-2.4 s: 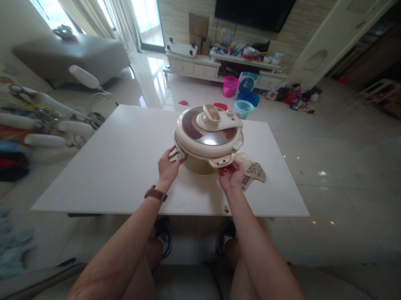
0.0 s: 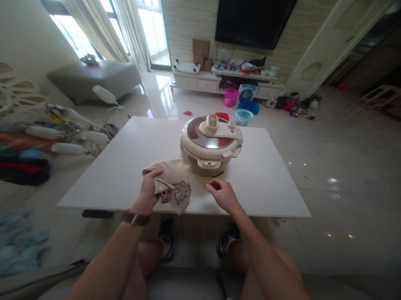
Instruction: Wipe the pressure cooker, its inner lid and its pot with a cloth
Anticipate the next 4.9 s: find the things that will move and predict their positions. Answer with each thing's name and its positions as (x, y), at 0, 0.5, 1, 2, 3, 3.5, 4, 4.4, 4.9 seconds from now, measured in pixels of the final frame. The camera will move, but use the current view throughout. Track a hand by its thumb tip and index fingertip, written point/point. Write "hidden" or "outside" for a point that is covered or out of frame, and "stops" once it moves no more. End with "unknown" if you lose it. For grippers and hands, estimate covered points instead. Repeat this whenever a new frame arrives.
beige patterned cloth: (171, 183) (176, 159) (195, 178) (180, 141) (182, 150) (182, 152) (195, 170) stops
left hand: (165, 171)/(163, 170) (158, 154)/(166, 152) (179, 169)/(178, 164) (188, 158)/(178, 142) unknown
right hand: (207, 186)/(207, 190) (215, 178)/(214, 183) (203, 182)/(204, 176) (226, 171)/(226, 170) (237, 161)/(238, 157) (238, 154)/(240, 154) stops

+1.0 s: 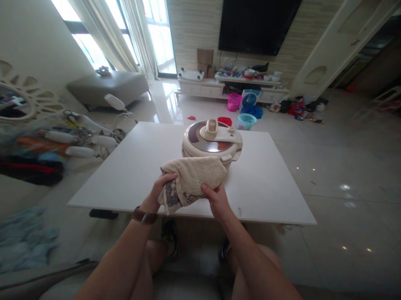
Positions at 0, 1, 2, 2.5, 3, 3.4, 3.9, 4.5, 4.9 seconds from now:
beige patterned cloth: (191, 179) (179, 145) (181, 153) (182, 156) (195, 173) stops
left hand: (179, 172)/(178, 167) (187, 161)/(179, 145) unknown
right hand: (201, 185)/(203, 179) (225, 174)/(225, 173) (236, 164)/(238, 160) (237, 158)/(240, 158) stops

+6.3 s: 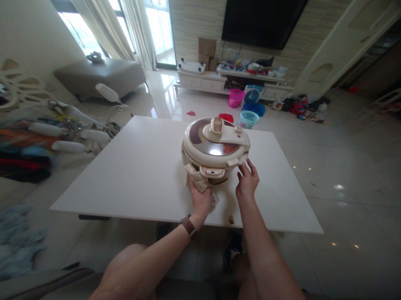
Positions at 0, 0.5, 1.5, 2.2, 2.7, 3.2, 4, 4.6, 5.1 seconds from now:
beige patterned cloth: (198, 179) (198, 179) (186, 166) (197, 176) (205, 185) (205, 184) (199, 177) (177, 153) (197, 142)
left hand: (209, 188)/(196, 174) (209, 188)/(196, 173) (195, 172)/(185, 160) unknown

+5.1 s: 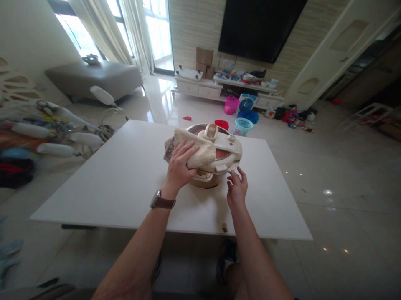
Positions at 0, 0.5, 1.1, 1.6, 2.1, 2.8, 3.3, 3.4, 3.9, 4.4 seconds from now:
beige patterned cloth: (192, 150) (200, 155) (175, 156) (188, 182) (190, 182) (185, 177) (193, 188) (193, 187) (190, 184) (180, 172)
left hand: (194, 167)/(200, 147) (205, 173)/(215, 159) (182, 163)/(178, 155) (201, 188)/(196, 181) (200, 186)/(194, 178) (191, 183)/(188, 176) (199, 190)/(197, 185) (199, 190)/(196, 181) (196, 187)/(193, 178) (185, 174)/(184, 171)

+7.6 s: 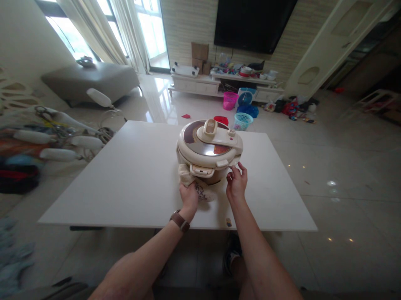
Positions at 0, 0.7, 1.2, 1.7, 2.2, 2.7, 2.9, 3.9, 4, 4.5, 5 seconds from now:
beige patterned cloth: (190, 179) (182, 174) stops
left hand: (195, 179)/(192, 175) (185, 173)/(184, 169) stops

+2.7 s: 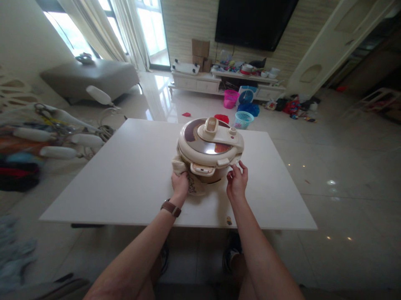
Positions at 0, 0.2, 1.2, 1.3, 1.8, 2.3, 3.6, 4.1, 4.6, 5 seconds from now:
right hand: (233, 163)/(239, 162) (234, 164)/(239, 162) (233, 163)/(239, 162) (233, 164)/(239, 162) (233, 163)/(239, 162) (233, 163)/(239, 162) (234, 163)/(239, 162) (238, 164)/(240, 164) (242, 166)/(241, 163) (245, 165)/(242, 162)

